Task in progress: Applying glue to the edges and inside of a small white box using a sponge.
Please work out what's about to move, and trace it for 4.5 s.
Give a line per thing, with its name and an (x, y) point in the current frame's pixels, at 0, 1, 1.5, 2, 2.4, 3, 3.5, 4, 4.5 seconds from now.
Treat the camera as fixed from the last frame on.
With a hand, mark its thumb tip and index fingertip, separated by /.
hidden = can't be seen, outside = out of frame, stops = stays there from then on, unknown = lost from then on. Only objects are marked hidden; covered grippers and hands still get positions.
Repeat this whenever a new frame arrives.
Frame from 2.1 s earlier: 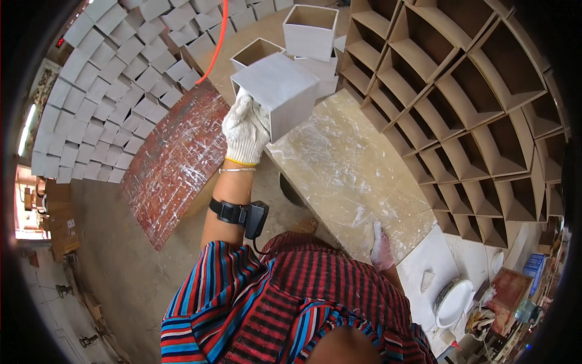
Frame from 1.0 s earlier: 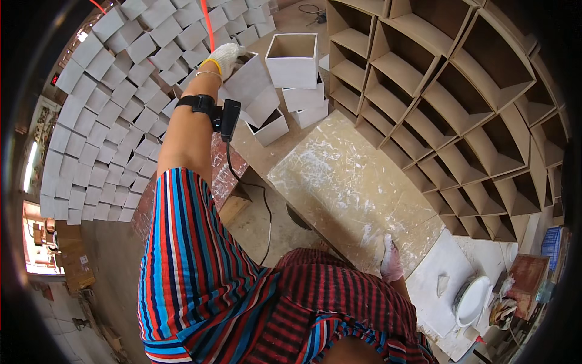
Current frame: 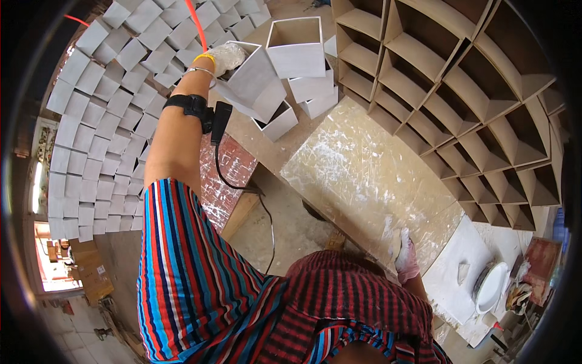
cream cloth sponge pad: (405, 236) (274, 91) (225, 125) (251, 78) (259, 73) (262, 61) (275, 71) (229, 121) (233, 118)
left hand: (228, 65)/(236, 64) (246, 72)/(250, 63) (246, 78)/(255, 65) stops
right hand: (404, 231)/(393, 228) (274, 94)/(278, 83) (231, 119)/(228, 107) (250, 92)/(247, 79) (256, 88)/(254, 71) (264, 68)/(270, 54) (267, 83)/(276, 69) (245, 115)/(240, 101) (246, 116)/(241, 100)

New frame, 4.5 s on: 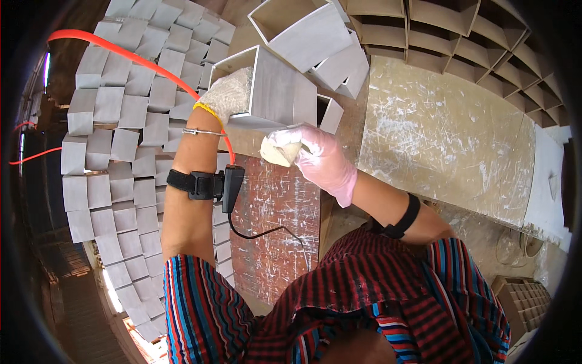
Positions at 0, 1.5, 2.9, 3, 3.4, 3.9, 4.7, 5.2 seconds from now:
white painted box: (257, 86) (255, 90) (359, 136) (350, 130) (361, 130) (386, 152) (390, 175) (383, 160)
cream cloth sponge pad: (279, 150) (383, 162) (383, 96) (391, 163) (403, 154) (357, 175) (351, 160) (357, 147)
left hand: (263, 95)/(262, 79) (251, 86)/(251, 81) (287, 119)/(325, 94) (280, 117)/(321, 90) (292, 105)/(342, 83) (341, 113)/(370, 97) (328, 131)/(373, 113) (325, 122)/(356, 107)
right hand: (292, 139)/(276, 124) (384, 165)/(380, 149) (419, 116)/(395, 92) (420, 167)/(393, 161) (429, 169)/(402, 146) (385, 143)/(345, 125) (377, 135)/(337, 121) (385, 143)/(351, 131)

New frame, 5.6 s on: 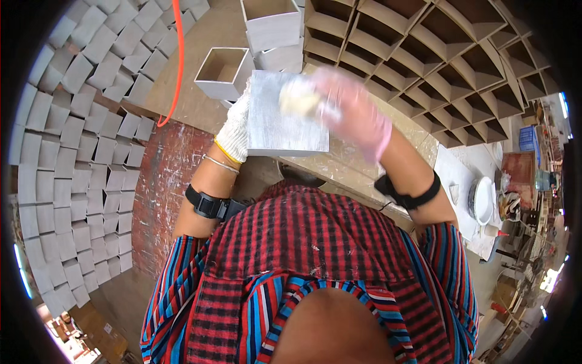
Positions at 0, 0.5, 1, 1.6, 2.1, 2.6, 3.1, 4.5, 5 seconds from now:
white painted box: (287, 114) (205, 56) (215, 56) (256, 50) (256, 50) (256, 50) (256, 50) hidden hidden
brown fibreboard box: hidden hidden hidden hidden hidden hidden hidden (481, 169) (455, 191)
cream cloth sponge pad: (298, 97) (367, 99) (378, 124) (408, 150) (429, 189) (436, 218) (459, 214) (478, 199) (476, 204)
left hand: (253, 79)/(288, 76) (195, 26)/(207, 36) (229, 38)/(232, 37) outside (510, 39)/(475, 4) (537, 77)/(520, 39) unknown
right hand: (316, 103)/(305, 84) (365, 108)/(367, 91) (371, 132)/(374, 116) (408, 151)/(411, 139) (429, 189)/(430, 178) (437, 217)/(439, 208) (462, 214)/(461, 204) (480, 203)/(479, 198) (478, 206)/(478, 200)

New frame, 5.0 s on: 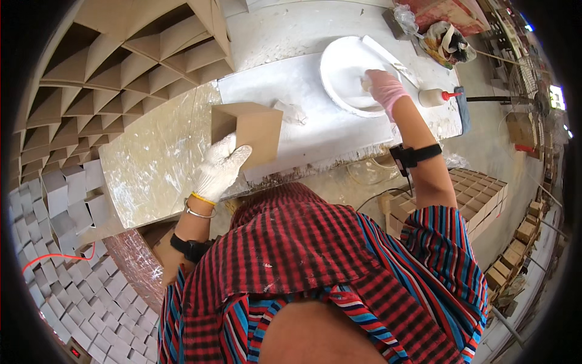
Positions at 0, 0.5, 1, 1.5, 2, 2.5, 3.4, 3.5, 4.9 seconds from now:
brown fibreboard box: (247, 133) (287, 102) (264, 119) (252, 117) (254, 123) (248, 126) (258, 118) (259, 117) (264, 115)
cream cloth sponge pad: (366, 84) (387, 90) (376, 95) (267, 89) (248, 103) (236, 107) (248, 127) (246, 136) (283, 118)
left hand: (248, 150)/(250, 134) (284, 118)/(286, 110) (244, 146)/(239, 134) (226, 126)/(228, 120) (227, 128)/(229, 112) (227, 128)/(227, 114) (232, 131)/(230, 117) stops
right hand: (370, 84)/(367, 74) (384, 91)/(383, 78) (375, 90)/(371, 83) (264, 91)/(267, 77) (256, 107)/(259, 91) (240, 111)/(241, 93) (265, 140)/(249, 138) (257, 134)/(242, 134) (292, 110)/(289, 109)

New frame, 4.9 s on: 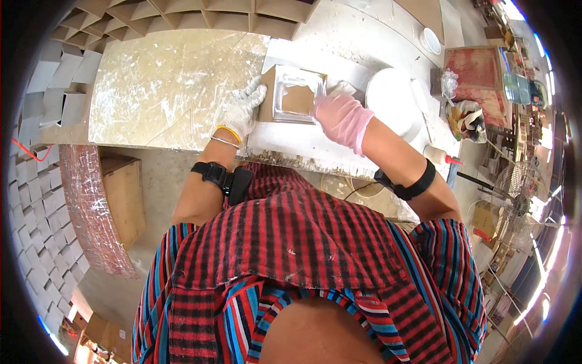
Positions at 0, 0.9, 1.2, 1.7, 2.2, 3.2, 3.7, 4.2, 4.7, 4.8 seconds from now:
cream cloth sponge pad: (318, 106) (328, 67) (327, 66) (306, 56) (310, 62) (299, 100) (308, 97) (312, 81) (297, 97) (292, 105)
right hand: (331, 104)/(327, 101) (333, 74)/(332, 70) (327, 73)/(328, 66) (310, 66)/(307, 48) (311, 69)/(314, 53) (299, 111)/(289, 92) (314, 104)/(307, 87) (315, 93)/(309, 76) (306, 107)/(294, 89) (302, 108)/(290, 89)

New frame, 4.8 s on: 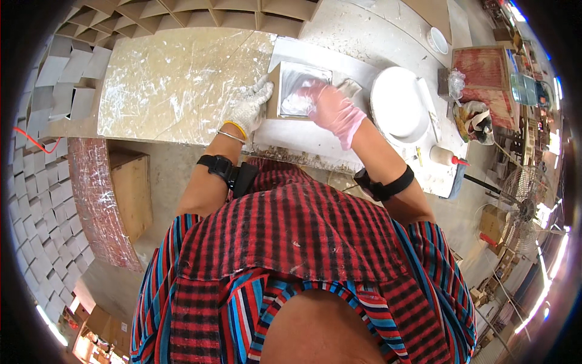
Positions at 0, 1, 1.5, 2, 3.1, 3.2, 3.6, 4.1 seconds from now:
cream cloth sponge pad: (298, 102) (281, 113) (306, 116) (336, 120) (328, 70) (328, 72) (333, 70) (326, 85)
right hand: (308, 104)/(296, 86) (298, 117)/(277, 104) (323, 119)/(305, 108) (340, 125)/(331, 108) (337, 81)/(331, 73) (338, 83)/(332, 76) (341, 84)/(334, 75) (342, 94)/(335, 88)

